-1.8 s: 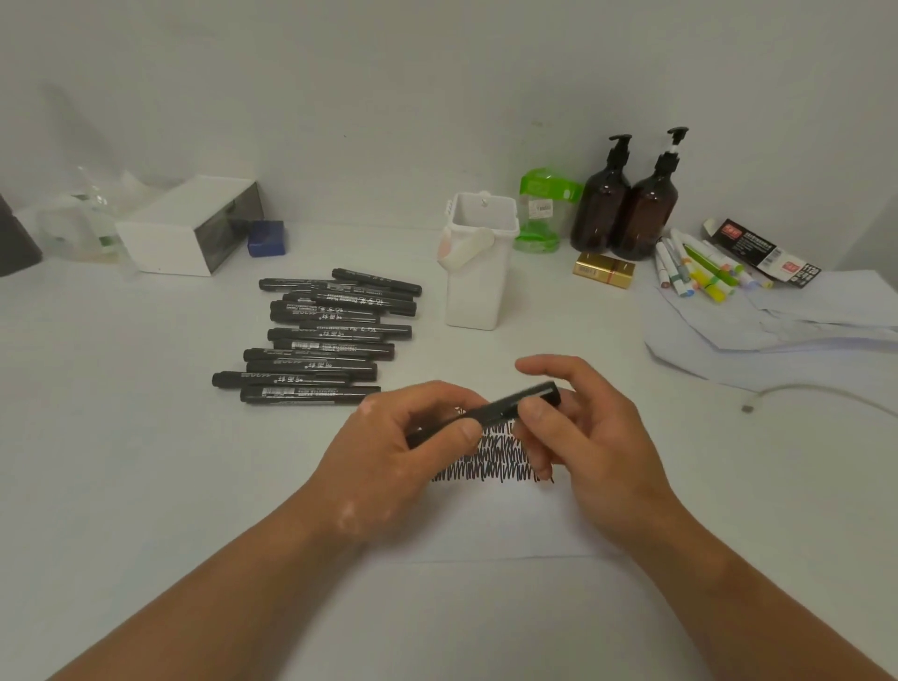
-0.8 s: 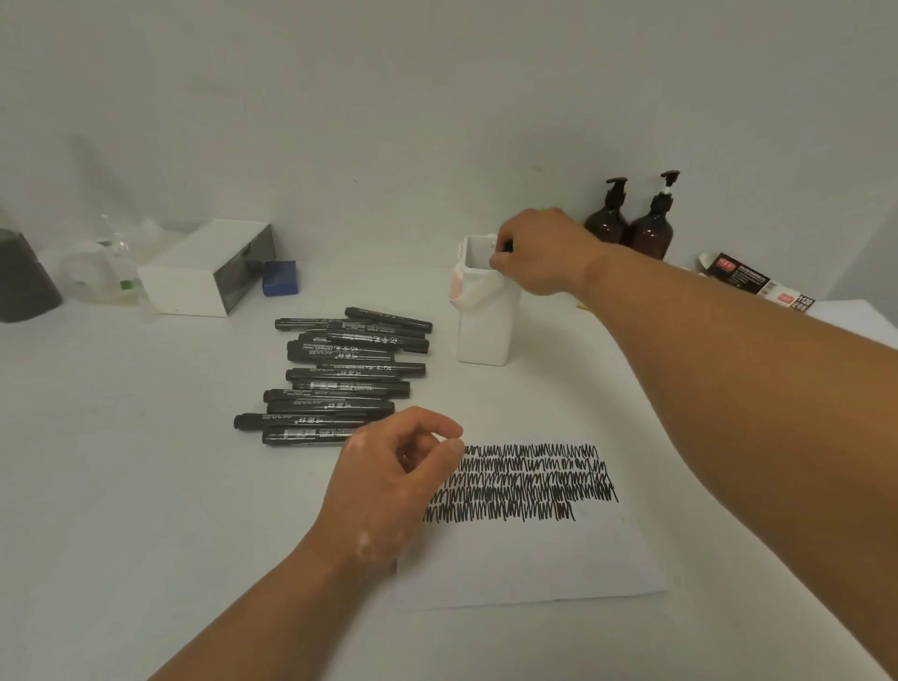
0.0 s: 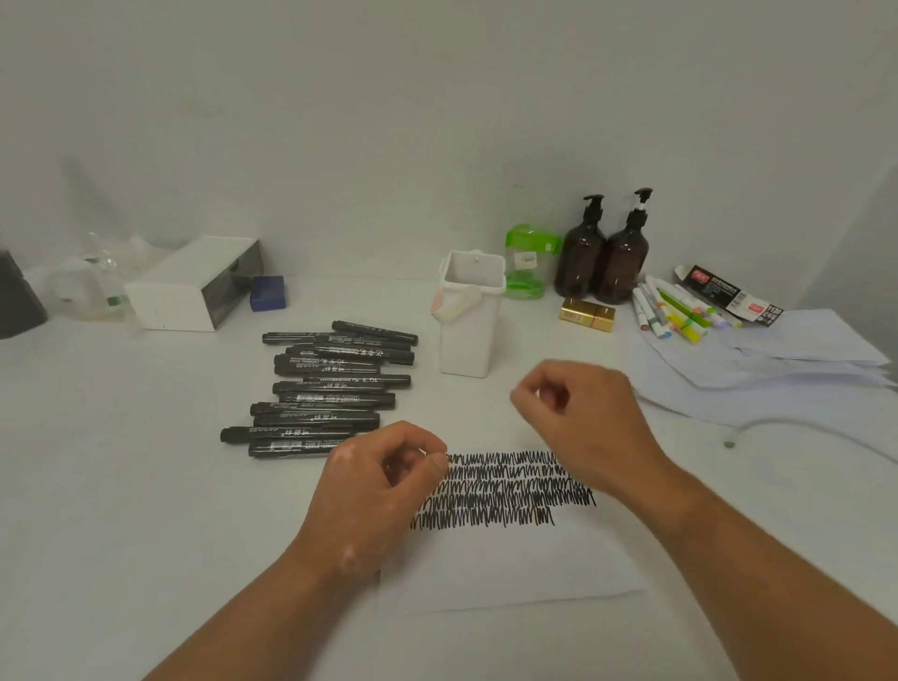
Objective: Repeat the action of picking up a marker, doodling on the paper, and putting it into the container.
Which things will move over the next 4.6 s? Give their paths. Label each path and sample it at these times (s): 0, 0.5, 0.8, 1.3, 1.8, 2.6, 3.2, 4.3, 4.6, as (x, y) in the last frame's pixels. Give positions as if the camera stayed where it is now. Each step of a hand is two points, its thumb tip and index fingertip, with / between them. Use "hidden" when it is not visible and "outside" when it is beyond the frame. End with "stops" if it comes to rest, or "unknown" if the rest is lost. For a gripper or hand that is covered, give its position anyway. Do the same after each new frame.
black marker: (306, 449) (306, 449) (321, 445) (375, 426) (488, 453) (538, 470) (559, 455) (587, 469) (592, 464)
left hand: (440, 456)/(445, 462) (309, 472)/(321, 446) (305, 481)/(316, 444) (368, 439)/(368, 425) (475, 466)/(469, 432) (534, 484)/(526, 497) (546, 507)/(516, 466) (499, 547)/(474, 459) (501, 548)/(473, 459)
right hand: (518, 393)/(524, 412) (548, 455)/(552, 465) (548, 454)/(549, 456) (535, 464)/(540, 466) (521, 472)/(526, 459) (511, 457)/(530, 489) (543, 437)/(555, 458) (551, 487)/(546, 481) (551, 478)/(553, 474)

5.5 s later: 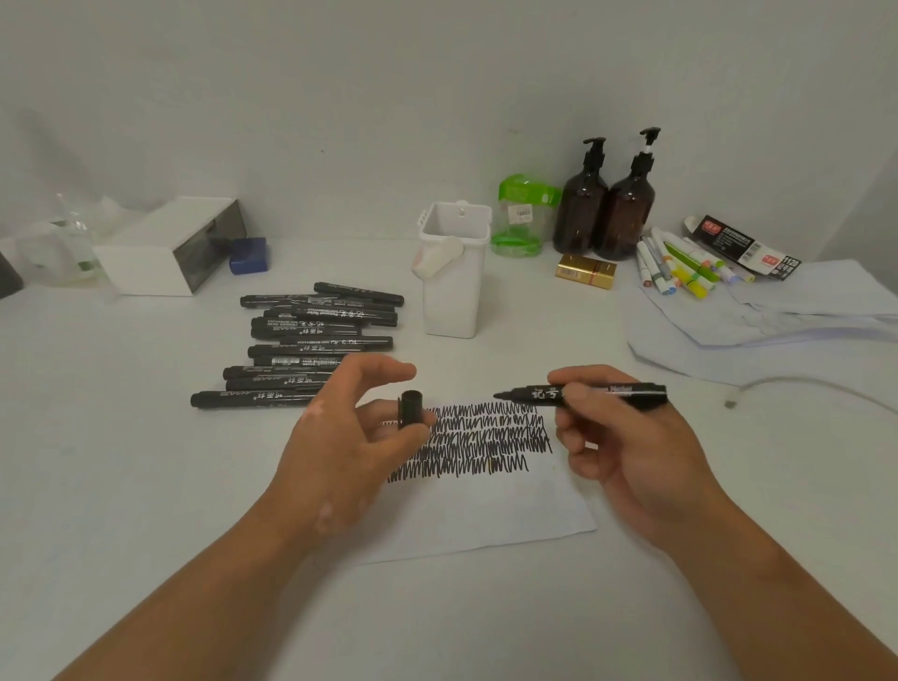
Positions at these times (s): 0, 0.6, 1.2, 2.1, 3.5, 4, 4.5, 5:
black marker: (582, 396) (514, 425) (491, 433) (449, 420) hidden hidden hidden hidden
black marker: (260, 400) (260, 400) (260, 400) (260, 400) (260, 400) (260, 400) (260, 400) (290, 398)
left hand: (420, 430)/(416, 381) (454, 440)/(461, 429) (437, 402)/(430, 439) (446, 402)/(467, 399) (406, 390)/(410, 394) (408, 395)/(411, 407) (410, 409)/(414, 420) (287, 420)/(297, 384)
right hand: (551, 402)/(547, 388) (541, 419)/(527, 420) (499, 428)/(514, 438) (473, 462)/(474, 460) (464, 211)/(469, 223) (435, 192)/(473, 240) (538, 418)/(535, 422) (529, 421)/(532, 424)

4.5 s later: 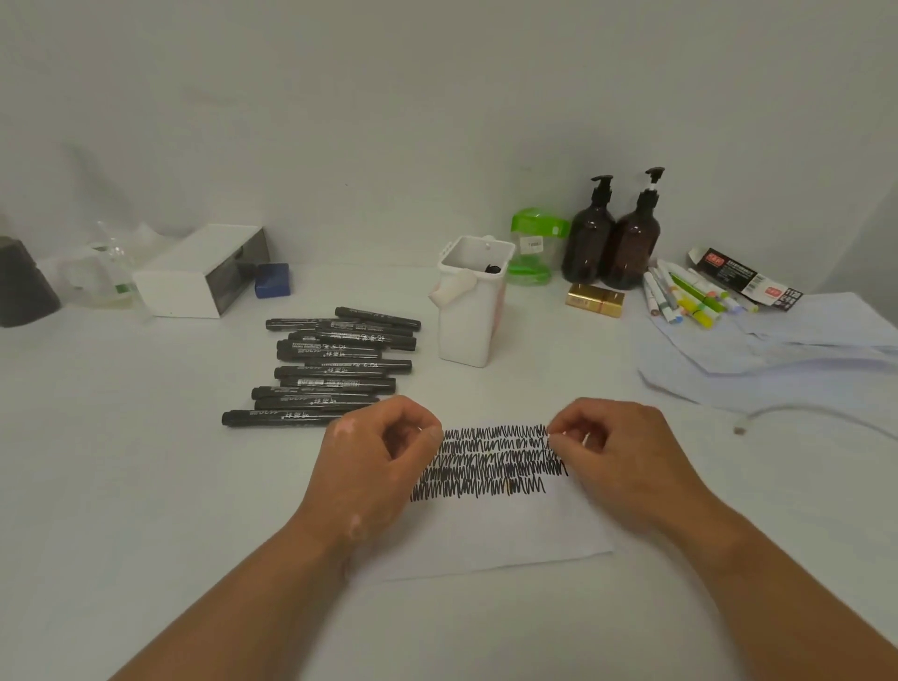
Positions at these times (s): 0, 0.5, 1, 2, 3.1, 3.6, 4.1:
black marker: (288, 418) (314, 418) (322, 424) (519, 461) (601, 417) (581, 440) (577, 441)
left hand: (434, 430)/(438, 440) (313, 439)/(322, 404) (318, 426)/(324, 417) (517, 473)/(494, 481) (536, 523)/(502, 427) (506, 532)/(475, 438) (505, 533)/(474, 440)
right hand: (553, 440)/(552, 445) (546, 444)/(549, 446) (546, 445)/(549, 447) (507, 463)/(518, 453) (591, 411)/(582, 411) (537, 455)/(540, 452) (536, 456)/(536, 448)

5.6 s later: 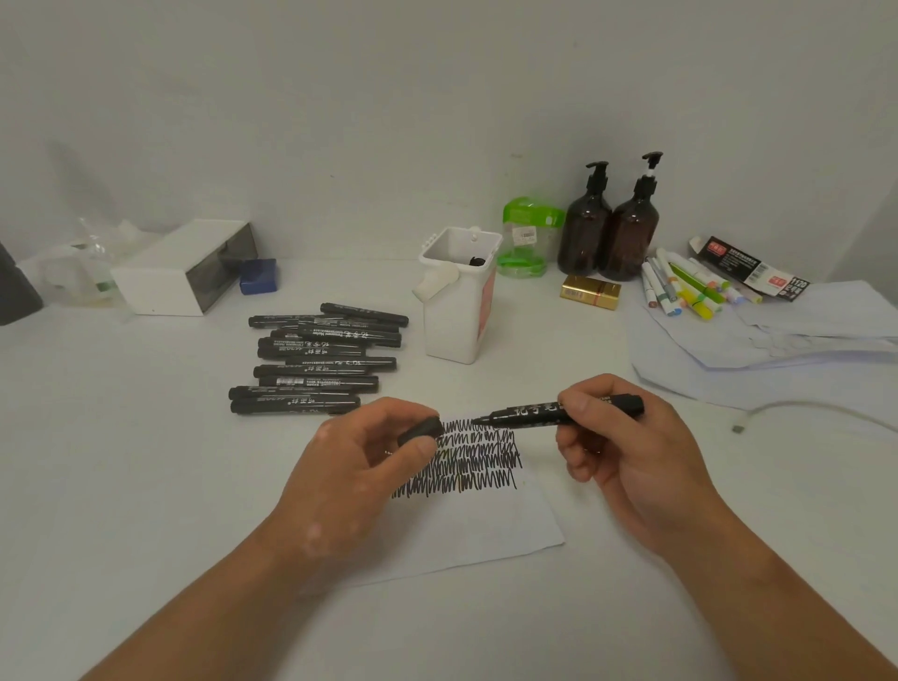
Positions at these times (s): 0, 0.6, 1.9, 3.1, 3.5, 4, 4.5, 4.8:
black marker: (558, 413) (488, 444) (447, 418) hidden (479, 260) stops
black marker: (296, 406) (296, 406) (296, 406) (296, 406) (296, 406) (296, 406) (310, 417) (322, 388)
white paper sheet with black scribbles: (424, 494) (424, 494) (424, 494) (424, 494) (424, 494) (425, 499) (476, 501) (467, 498)
left hand: (433, 445)/(438, 422) (434, 437)/(440, 447) (445, 423)/(462, 420) (379, 392)/(381, 406) (381, 395)/(383, 410) (348, 401)/(360, 400) (289, 417)/(312, 394) (311, 404)/(315, 385)
right hand: (569, 401)/(561, 411) (505, 445)/(505, 445) (489, 443)/(480, 436) (475, 241)/(489, 251) (460, 213)/(491, 243) (456, 513)/(446, 460) (495, 503)/(482, 453) (494, 500)/(484, 456)

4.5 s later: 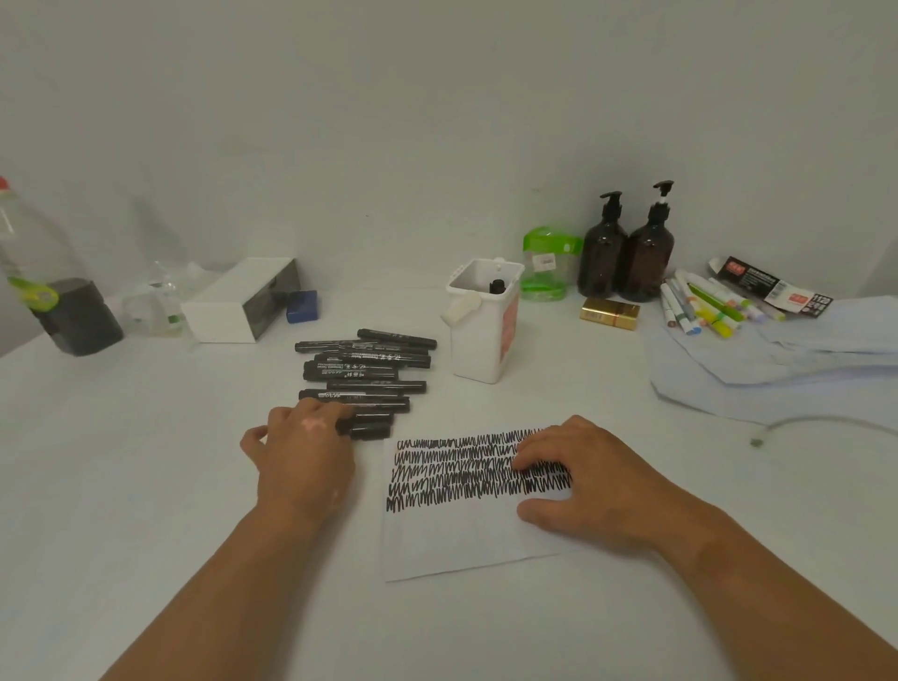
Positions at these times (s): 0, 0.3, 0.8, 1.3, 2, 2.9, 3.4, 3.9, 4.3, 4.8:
black marker: (351, 431) (363, 404) (463, 437) (496, 441) (518, 443) (610, 435) (606, 439) (610, 436) (634, 412) (575, 418)
white paper sheet with black scribbles: (498, 496) (469, 494) stops
left hand: (333, 431)/(352, 411) (352, 419)/(356, 402) (443, 442)/(436, 413) (486, 464)/(504, 450) (515, 465)/(515, 478) (505, 531)/(485, 448) (505, 531)/(484, 450) (506, 534)/(484, 452) (471, 470)/(470, 413) (462, 456)/(466, 426)
right hand: (518, 508)/(506, 464) (517, 505)/(508, 466) (490, 487)/(498, 452) (497, 461)/(497, 443) (489, 442)/(510, 463) (571, 452)/(576, 455) (570, 455)/(572, 456) (575, 454)/(578, 456) (589, 416)/(609, 428) (587, 411)/(581, 423)

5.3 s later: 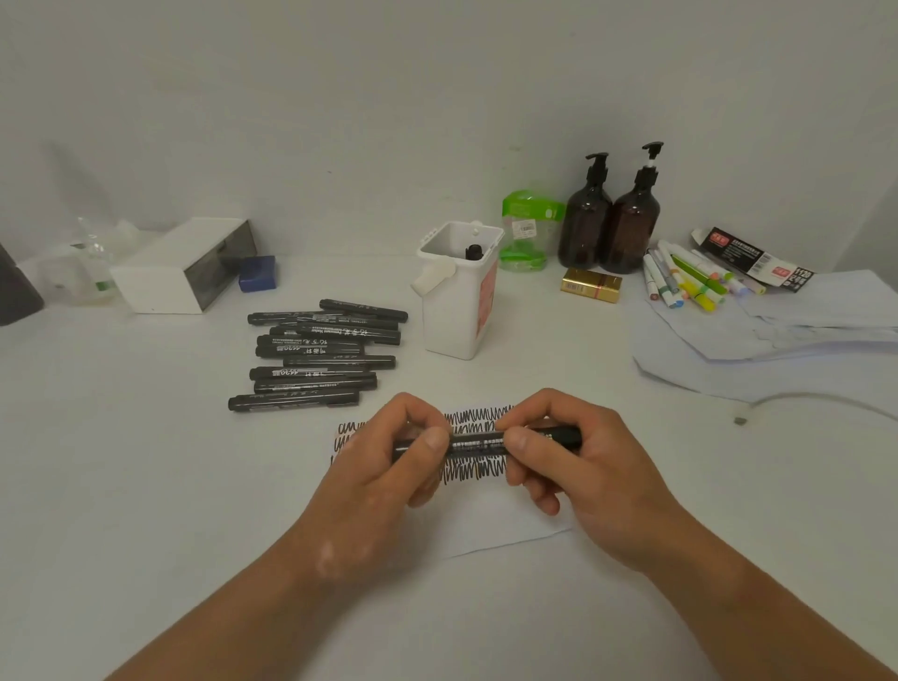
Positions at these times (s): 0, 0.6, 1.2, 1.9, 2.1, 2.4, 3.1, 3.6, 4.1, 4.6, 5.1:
black marker: (487, 444) (479, 441) (469, 419) (459, 454) (531, 369) (540, 145) (474, 252) (449, 252) stops
black marker: (293, 400) (293, 400) (293, 400) (293, 400) (293, 400) (293, 400) (293, 400) (293, 400) (307, 400) (323, 401) (374, 431)
white paper sheet with black scribbles: (442, 480) (442, 480) (442, 480) (442, 480) (442, 480) (442, 480) (442, 480) (442, 480) (442, 483) (478, 490) (476, 491)
left hand: (440, 433)/(440, 447) (420, 407)/(401, 443) (446, 433)/(434, 404) (471, 463)/(489, 441) (423, 422)/(431, 411) (385, 400)/(390, 399) (397, 406)/(399, 422) (392, 404)/(395, 415) (309, 401)/(319, 374) (315, 406)/(320, 409) (358, 437)/(355, 415)
right hand: (511, 432)/(502, 438) (503, 423)/(514, 457) (498, 418)/(502, 425) (480, 456)/(470, 436) (566, 347)/(568, 346) (551, 102)/(551, 104) (483, 234)/(494, 238) (478, 280)/(479, 293) (449, 491)/(454, 480) (495, 499)/(499, 488) (412, 470)/(426, 448)

